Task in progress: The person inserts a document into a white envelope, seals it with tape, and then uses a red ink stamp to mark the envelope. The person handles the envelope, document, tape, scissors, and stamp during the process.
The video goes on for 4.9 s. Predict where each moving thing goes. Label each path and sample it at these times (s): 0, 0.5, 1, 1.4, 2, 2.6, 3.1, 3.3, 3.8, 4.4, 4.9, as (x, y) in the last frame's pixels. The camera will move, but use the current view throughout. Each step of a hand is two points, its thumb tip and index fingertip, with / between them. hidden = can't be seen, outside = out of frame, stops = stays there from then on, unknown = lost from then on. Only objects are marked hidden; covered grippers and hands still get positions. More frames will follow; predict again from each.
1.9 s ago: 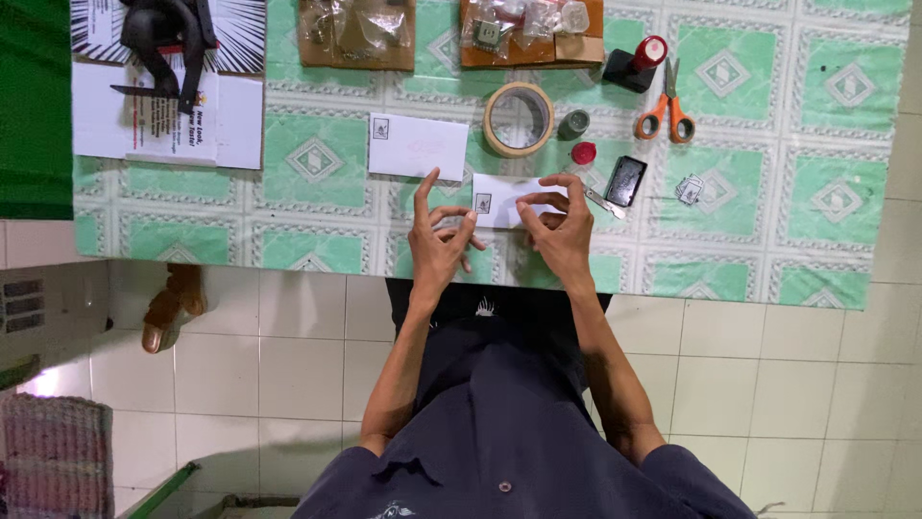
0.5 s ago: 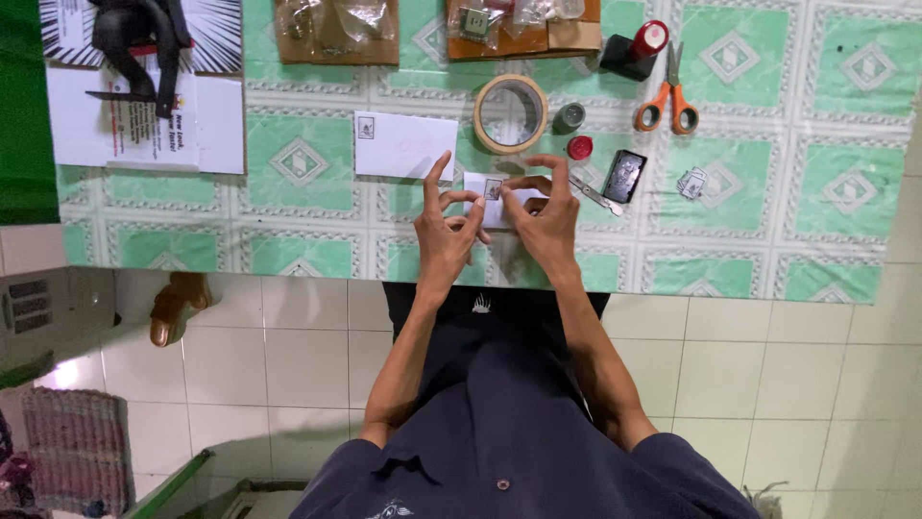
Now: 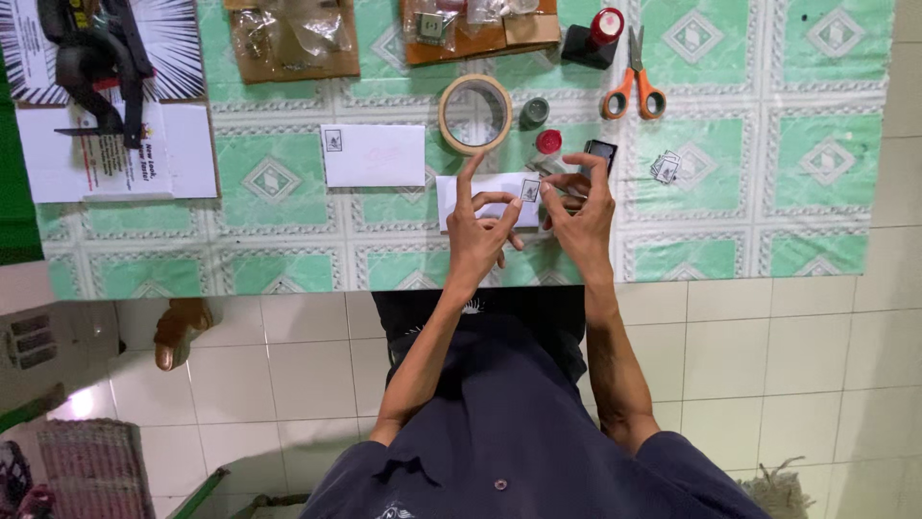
small printed paper stamp with clear tape: (530, 190) (535, 185) (530, 193) (500, 194) (508, 191) (543, 201) (506, 211) (501, 209) (470, 219) (469, 203) (475, 192)
left hand: (518, 203)/(478, 151) (526, 202)/(475, 151) (522, 205)/(465, 154) (489, 210)/(433, 161) (479, 238)/(466, 182) (502, 244)/(509, 184) (474, 240)/(456, 186) (460, 237)/(448, 185) (455, 235)/(444, 186) (451, 218)/(449, 171) (460, 166)/(451, 105)
right hand: (546, 188)/(569, 162) (547, 186)/(573, 163) (536, 189)/(565, 165) (508, 191)/(537, 166) (515, 187)/(546, 161) (551, 201)/(583, 176) (516, 208)/(543, 184) (510, 209)/(538, 184) (477, 214)/(504, 191) (475, 195)/(502, 174) (486, 192)/(512, 171)

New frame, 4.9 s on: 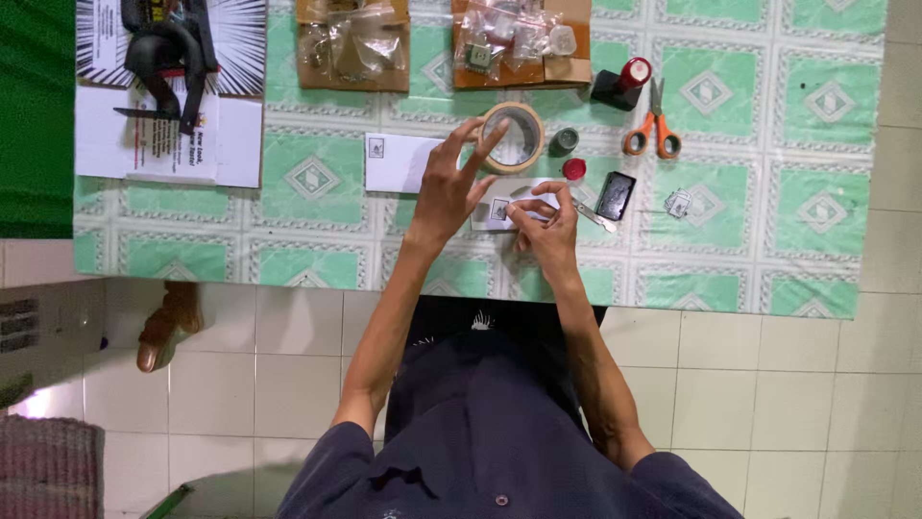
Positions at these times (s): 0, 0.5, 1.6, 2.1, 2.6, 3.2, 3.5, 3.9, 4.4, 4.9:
small printed paper stamp with clear tape: (500, 209) (502, 200) (502, 206) (515, 204) (532, 204) (556, 203) (557, 202) (559, 205) (561, 202) (545, 201)
left hand: (491, 182)/(498, 124) (484, 201)/(487, 147) (484, 218)/(493, 171) (492, 217)/(508, 168) (505, 220)/(523, 171) (521, 217)/(520, 162) (520, 214)/(517, 159) (519, 218)/(516, 161) (520, 242)/(507, 175) (501, 238)/(488, 174)
right hand: (511, 210)/(535, 194) (512, 200)/(536, 185) (512, 203)/(536, 185) (524, 202)/(549, 186) (541, 203)/(566, 186) (566, 202)/(595, 187) (567, 202)/(593, 187) (568, 203)/(595, 188) (571, 203)/(598, 190) (556, 200)/(582, 187)

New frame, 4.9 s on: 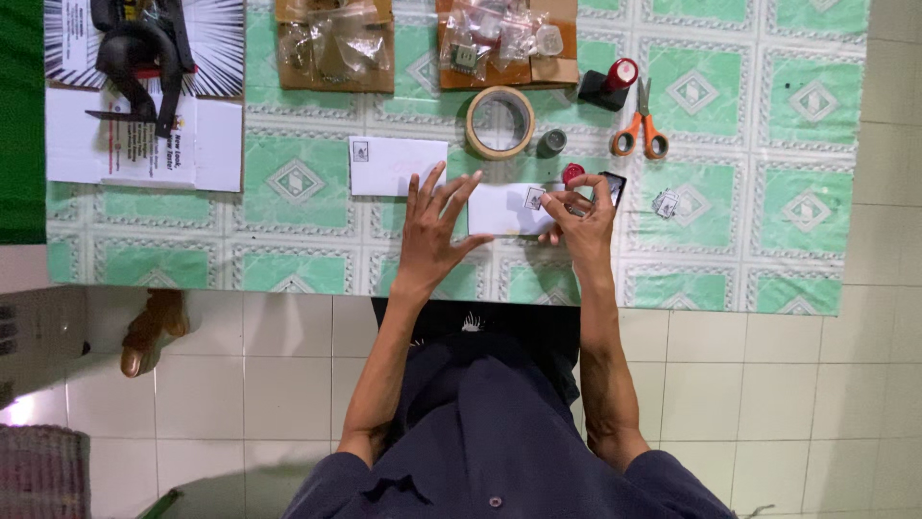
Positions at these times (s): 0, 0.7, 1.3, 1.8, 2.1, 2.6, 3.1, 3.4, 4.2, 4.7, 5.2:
small printed paper stamp with clear tape: (534, 199) (486, 192) (482, 191) stops
left hand: (491, 238)/(477, 173) (472, 228)/(469, 205) (474, 227)/(471, 213) (473, 227)/(470, 212) (474, 228)/(471, 206) stops
right hand: (545, 197)/(571, 184) (495, 190)/(521, 174) (493, 188)/(517, 177) (491, 190)/(515, 179) (490, 190)/(514, 179) (490, 191)/(514, 180) (489, 191)/(513, 181) (488, 189)/(513, 180) (487, 187)/(512, 177) (500, 181)/(518, 173) (480, 184)/(513, 171)

